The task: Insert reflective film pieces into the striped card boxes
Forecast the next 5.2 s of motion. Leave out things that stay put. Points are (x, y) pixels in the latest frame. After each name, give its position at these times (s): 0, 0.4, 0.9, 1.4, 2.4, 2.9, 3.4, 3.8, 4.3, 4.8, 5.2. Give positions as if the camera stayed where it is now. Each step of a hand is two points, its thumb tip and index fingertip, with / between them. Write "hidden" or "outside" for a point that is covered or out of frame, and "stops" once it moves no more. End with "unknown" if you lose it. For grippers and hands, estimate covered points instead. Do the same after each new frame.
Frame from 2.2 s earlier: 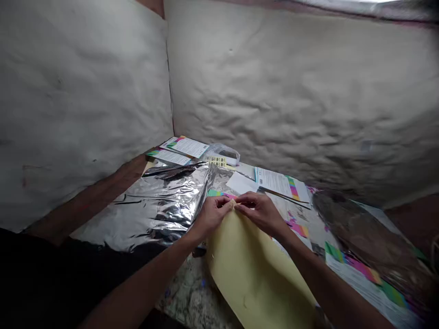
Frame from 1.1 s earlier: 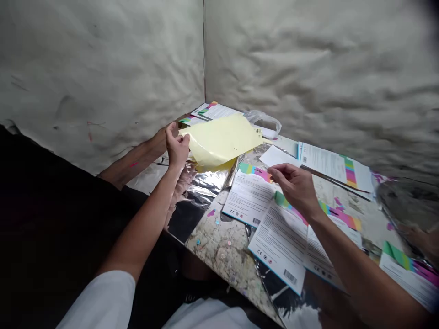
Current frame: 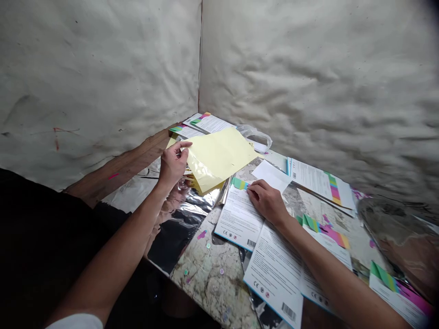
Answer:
yellow sticker backing sheet: (219, 156) (219, 157) (223, 159) (275, 178) (274, 187) (273, 186) (275, 186) (278, 186) (269, 177) stops
left hand: (188, 150)/(192, 144) (187, 150)/(192, 144) (199, 152)/(189, 134) (255, 173)/(250, 171) (259, 187)/(256, 194) (262, 189)/(257, 189) (264, 191)/(260, 189) (265, 194)/(263, 192) (246, 171)/(240, 167) (248, 173)/(241, 169) (248, 174)/(242, 170)
right hand: (250, 190)/(246, 191) (247, 195)/(243, 196) (257, 194)/(252, 186) (295, 183)/(312, 163) (264, 195)/(258, 191) (265, 195)/(259, 190) (268, 196)/(263, 191) (277, 191)/(271, 192) (305, 240)/(299, 239) (298, 241)/(290, 234) (297, 243)/(288, 237)

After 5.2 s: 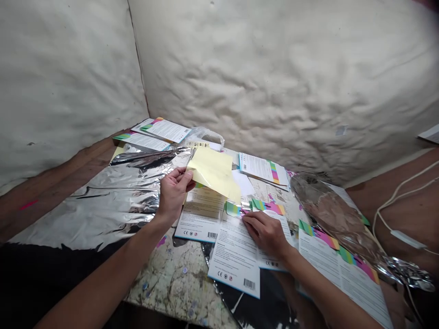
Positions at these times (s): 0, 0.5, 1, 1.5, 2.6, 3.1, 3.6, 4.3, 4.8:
yellow sticker backing sheet: (214, 174) (218, 177) (218, 177) (218, 176) (212, 174) (221, 182) stops
left hand: (195, 172)/(192, 170) (204, 179)/(202, 179) (213, 191)/(213, 195) (211, 189)/(213, 189) (214, 188)/(215, 188) (214, 190)/(214, 189) (214, 189)/(212, 187) stops
right hand: (247, 223)/(241, 220) (251, 220)/(247, 218) (220, 202)/(214, 200) (217, 194)/(211, 190) (216, 189)/(211, 188) (254, 187)/(252, 189) (278, 213)/(274, 213) (276, 210)/(272, 207) (273, 215)/(269, 215)

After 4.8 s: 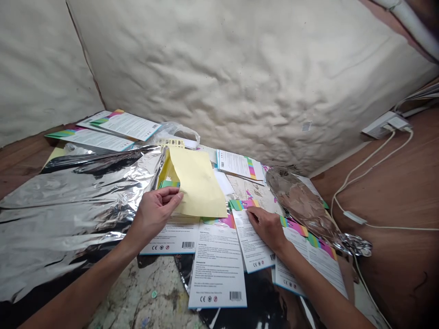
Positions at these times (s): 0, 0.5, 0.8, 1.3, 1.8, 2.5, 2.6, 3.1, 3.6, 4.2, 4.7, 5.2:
yellow sticker backing sheet: (197, 184) (197, 185) (200, 187) (196, 185) (200, 189) (200, 191) (201, 193) (195, 192) (196, 192) (194, 192) (203, 195) (200, 191)
left hand: (185, 194)/(184, 190) (185, 195)/(183, 191) (191, 203)/(190, 200) (195, 214)/(195, 211) (196, 210)/(196, 203) (198, 215)/(197, 212) (198, 216)/(198, 213) (201, 221)/(203, 220) (202, 220)/(204, 219) (202, 221)/(204, 219) (204, 228)/(207, 230) (208, 228)/(205, 222)
right hand: (250, 213)/(247, 213) (248, 217)/(244, 210) (244, 213)/(241, 210) (203, 216)/(198, 208) (236, 225)/(231, 216) (248, 221)/(244, 206) (244, 221)/(240, 206) (207, 224)/(200, 221) (207, 225)/(198, 221) (205, 227)/(199, 222) (217, 221)/(215, 224) (311, 234)/(304, 230)

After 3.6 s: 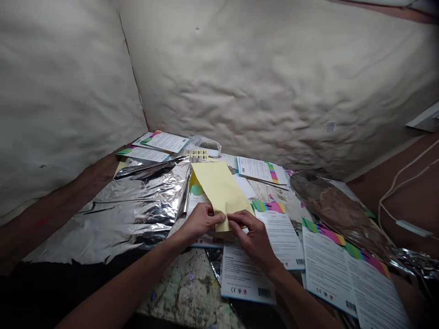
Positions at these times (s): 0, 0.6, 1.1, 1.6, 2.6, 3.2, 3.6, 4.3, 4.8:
striped card box: (328, 265) (328, 265) (328, 265) (328, 265) (328, 265) (328, 265) (322, 270) (288, 261) (288, 261)
striped card box: (375, 289) (375, 289) (375, 289) (375, 289) (375, 289) (375, 289) (375, 289) (385, 316) (342, 281)
left hand: (228, 216)/(229, 217) (229, 217)/(229, 217) (230, 224)/(232, 227) (234, 224)/(231, 221) (235, 220)/(228, 218) (237, 223)/(228, 216) (239, 227)/(231, 222) (228, 216)/(224, 211) (230, 218)/(227, 213)
right hand: (233, 221)/(225, 218) (231, 223)/(225, 218) (242, 218)/(240, 222) (345, 239)/(337, 236) (323, 246)/(314, 241) (315, 253)/(307, 242) (303, 262)/(306, 239) (347, 291)/(358, 277) (302, 258)/(303, 239)

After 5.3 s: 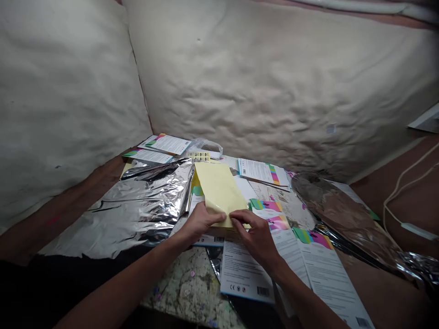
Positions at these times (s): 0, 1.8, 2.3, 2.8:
right hand: (234, 219)/(229, 217) (337, 244)/(331, 244) (330, 246)/(324, 240) (326, 246)/(319, 242)

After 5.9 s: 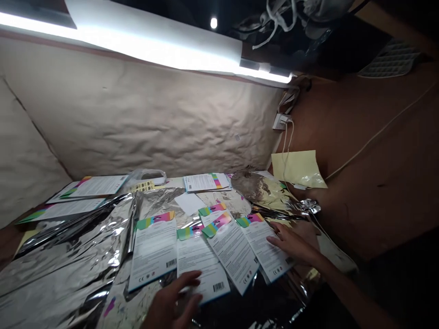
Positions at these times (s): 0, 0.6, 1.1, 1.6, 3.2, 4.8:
striped card box: (154, 249) (154, 249) (154, 249) (154, 249) (126, 238) (234, 228)
striped card box: (200, 265) (200, 265) (200, 265) (200, 265) (200, 265) (236, 226)
striped card box: (214, 213) (199, 219) (203, 208) (217, 219) (197, 238) (233, 218)
striped card box: (231, 251) (211, 230) (216, 211) (226, 223) (209, 240) (238, 221)
striped card box: (265, 246) (221, 231) (231, 216) (233, 227) (225, 242) (242, 223)
left hand: (208, 298)/(209, 271) (218, 255)/(201, 228) (205, 215)/(201, 213) (216, 207)/(212, 207) (142, 253)/(131, 248) (231, 251)/(220, 220)
right hand: (267, 236)/(266, 221) (240, 244)/(236, 219) (243, 216)/(240, 208) (234, 223)/(232, 214) (229, 238)/(221, 229) (252, 254)/(246, 229)

